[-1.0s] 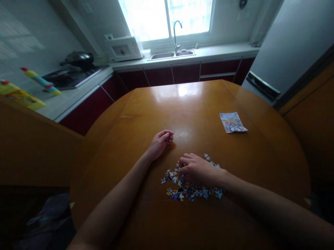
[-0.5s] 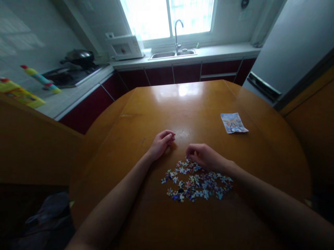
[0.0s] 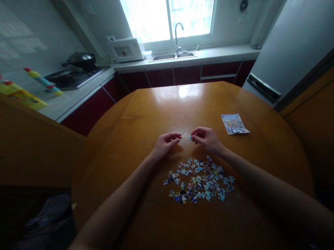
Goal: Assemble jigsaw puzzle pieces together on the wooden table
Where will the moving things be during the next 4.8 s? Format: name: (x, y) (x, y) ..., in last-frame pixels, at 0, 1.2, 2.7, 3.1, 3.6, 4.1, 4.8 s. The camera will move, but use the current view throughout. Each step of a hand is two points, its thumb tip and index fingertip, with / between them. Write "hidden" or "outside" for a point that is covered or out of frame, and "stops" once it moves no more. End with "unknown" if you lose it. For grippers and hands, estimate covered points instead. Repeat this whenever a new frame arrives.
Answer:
light blue jigsaw piece: (190, 139) (182, 141) (178, 137) stops
right hand: (190, 138)/(191, 137) (184, 142)/(184, 142) (192, 126)/(189, 125) (192, 126)/(188, 126) (192, 126)/(189, 126) (193, 126)/(190, 125) (217, 173)/(215, 177)

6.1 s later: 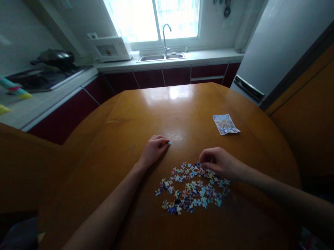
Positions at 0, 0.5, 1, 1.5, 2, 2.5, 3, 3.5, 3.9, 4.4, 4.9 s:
blue and purple jigsaw piece: (201, 165) (180, 146) (173, 145) (171, 144) (172, 145) stops
left hand: (170, 144)/(171, 143) (175, 150)/(175, 144) (170, 147)/(170, 146) (167, 145)/(168, 142) (167, 145)/(168, 145) (168, 145)/(168, 146) (169, 145)/(172, 144) stops
right hand: (202, 165)/(202, 167) (183, 146)/(182, 142) (175, 145)/(175, 143) (176, 146)/(174, 148) stops

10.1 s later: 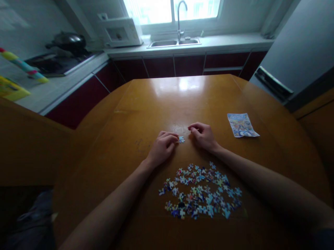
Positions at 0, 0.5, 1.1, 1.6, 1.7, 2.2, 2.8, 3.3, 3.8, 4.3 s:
right hand: (191, 128)/(188, 129) (203, 118)/(201, 118) (201, 119)/(198, 120) (201, 119)/(198, 120) (201, 119)/(198, 120) (200, 119)/(197, 120) (200, 119)/(197, 121) (199, 120)/(196, 122) (198, 121)/(195, 122) (184, 166)/(181, 169)

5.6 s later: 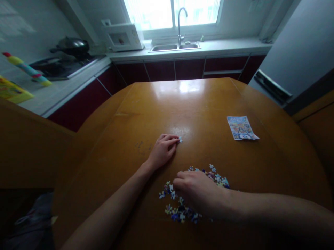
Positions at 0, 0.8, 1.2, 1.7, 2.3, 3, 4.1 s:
blue patterned jigsaw piece: hidden (188, 133) (188, 133) (188, 133) (188, 134) (186, 135) (180, 140)
right hand: (181, 189)/(179, 193) (190, 132)/(188, 131) (190, 132)/(188, 132) (191, 132)/(187, 131) (190, 133)/(187, 133) (187, 136)/(184, 135) (183, 146)/(181, 148)

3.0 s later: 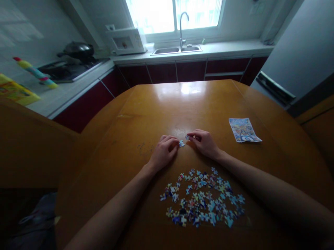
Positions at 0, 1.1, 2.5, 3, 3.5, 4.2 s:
blue patterned jigsaw piece: (187, 138) (182, 142) stops
right hand: (189, 138)/(186, 137) (184, 148)/(182, 150) (184, 148)/(183, 149) (187, 147)/(180, 149) (190, 139)/(184, 141) (187, 147)/(179, 147)

